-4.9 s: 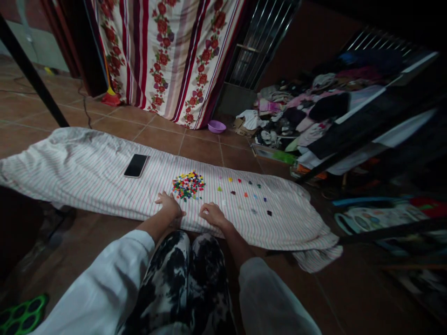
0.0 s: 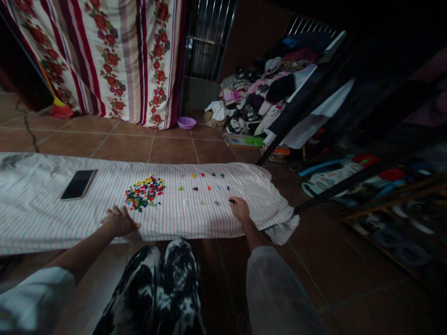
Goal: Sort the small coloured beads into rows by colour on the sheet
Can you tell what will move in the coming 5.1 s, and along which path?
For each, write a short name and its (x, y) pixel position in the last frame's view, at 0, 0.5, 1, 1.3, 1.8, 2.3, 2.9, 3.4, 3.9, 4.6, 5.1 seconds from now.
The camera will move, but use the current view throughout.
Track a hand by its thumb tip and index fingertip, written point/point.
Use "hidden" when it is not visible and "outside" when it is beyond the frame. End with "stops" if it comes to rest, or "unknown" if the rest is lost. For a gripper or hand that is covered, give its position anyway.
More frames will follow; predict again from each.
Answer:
small black bead: hidden hidden hidden hidden hidden hidden hidden hidden hidden (152, 194) (191, 192)
right hand: (231, 203)/(228, 199) (233, 205)/(230, 199) (231, 202)/(227, 200) (231, 202)/(228, 199) (215, 192)/(212, 189) (165, 193)/(161, 193) (150, 187)/(148, 188) (148, 186)/(147, 186) (147, 187)/(148, 187) (152, 198)/(152, 196) (192, 198)/(190, 193)

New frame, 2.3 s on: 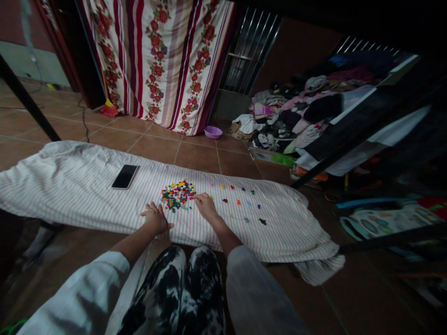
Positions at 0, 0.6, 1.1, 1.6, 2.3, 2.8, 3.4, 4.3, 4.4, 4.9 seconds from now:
small black bead: hidden hidden hidden hidden (185, 199) (223, 205) (265, 227) (264, 223) stops
right hand: (196, 199)/(192, 198) (183, 191)/(180, 192) (181, 189)/(179, 190) (180, 191)/(180, 190) (184, 203)/(184, 201) (223, 211)/(221, 205) (268, 231)/(264, 226) (262, 226)/(263, 221) (260, 225)/(263, 220) (260, 222)/(258, 219)

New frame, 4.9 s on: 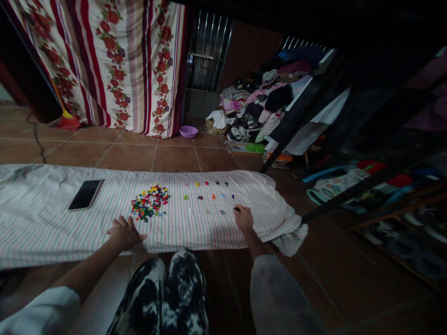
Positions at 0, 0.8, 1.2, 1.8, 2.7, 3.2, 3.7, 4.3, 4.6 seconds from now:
right hand: (236, 210)/(234, 207) (236, 210)/(234, 207) (235, 209)/(235, 207) (197, 196)/(193, 194) (161, 198)/(154, 190) (160, 200)/(151, 194) (152, 193)/(154, 194) stops

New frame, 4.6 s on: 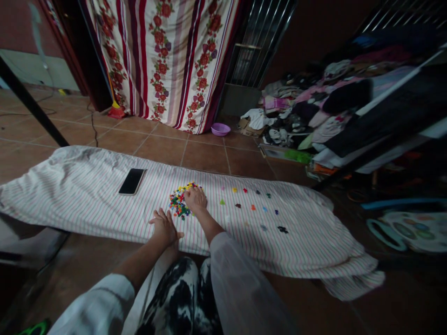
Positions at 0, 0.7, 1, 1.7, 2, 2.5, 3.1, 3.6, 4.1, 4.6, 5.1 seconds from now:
small black bead: (186, 192) (202, 199) (233, 206) (287, 237) (285, 234) (286, 232) (281, 229) (282, 229) hidden hidden hidden
right hand: (188, 192)/(188, 193) (204, 199)/(202, 200) (234, 205)/(230, 207) (288, 239)/(285, 238) (287, 239)/(284, 235) (284, 237)/(285, 230) (279, 231)/(276, 227) (280, 231)/(278, 226) (279, 227)/(277, 222) (234, 219)/(227, 216) (203, 198)/(200, 196)

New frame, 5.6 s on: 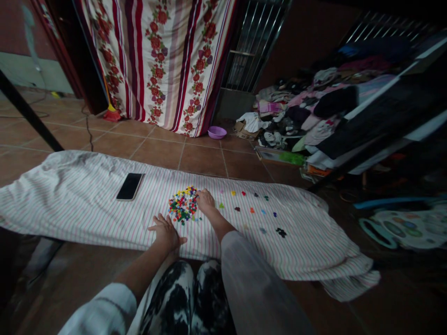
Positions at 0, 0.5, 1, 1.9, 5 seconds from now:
small black bead: hidden hidden (193, 194) (210, 202) (281, 231)
right hand: (199, 197)/(195, 196) (198, 198)/(195, 198) (195, 197)/(193, 198) (211, 206)/(208, 203) (279, 233)/(277, 225)

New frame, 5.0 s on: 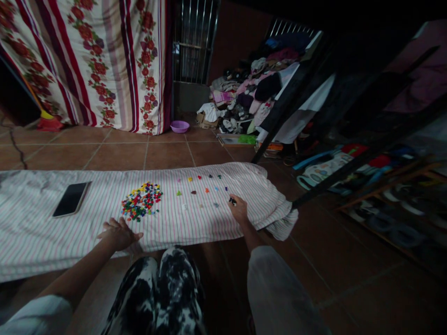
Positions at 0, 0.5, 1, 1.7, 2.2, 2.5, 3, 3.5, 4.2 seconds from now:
right hand: (230, 203)/(229, 196) (238, 206)/(237, 201) (237, 214)/(231, 210) (237, 215)/(232, 208) (223, 212)/(217, 206) (185, 215)/(178, 212) (166, 206)/(160, 204) (160, 193)/(155, 193) (153, 189)/(153, 190)

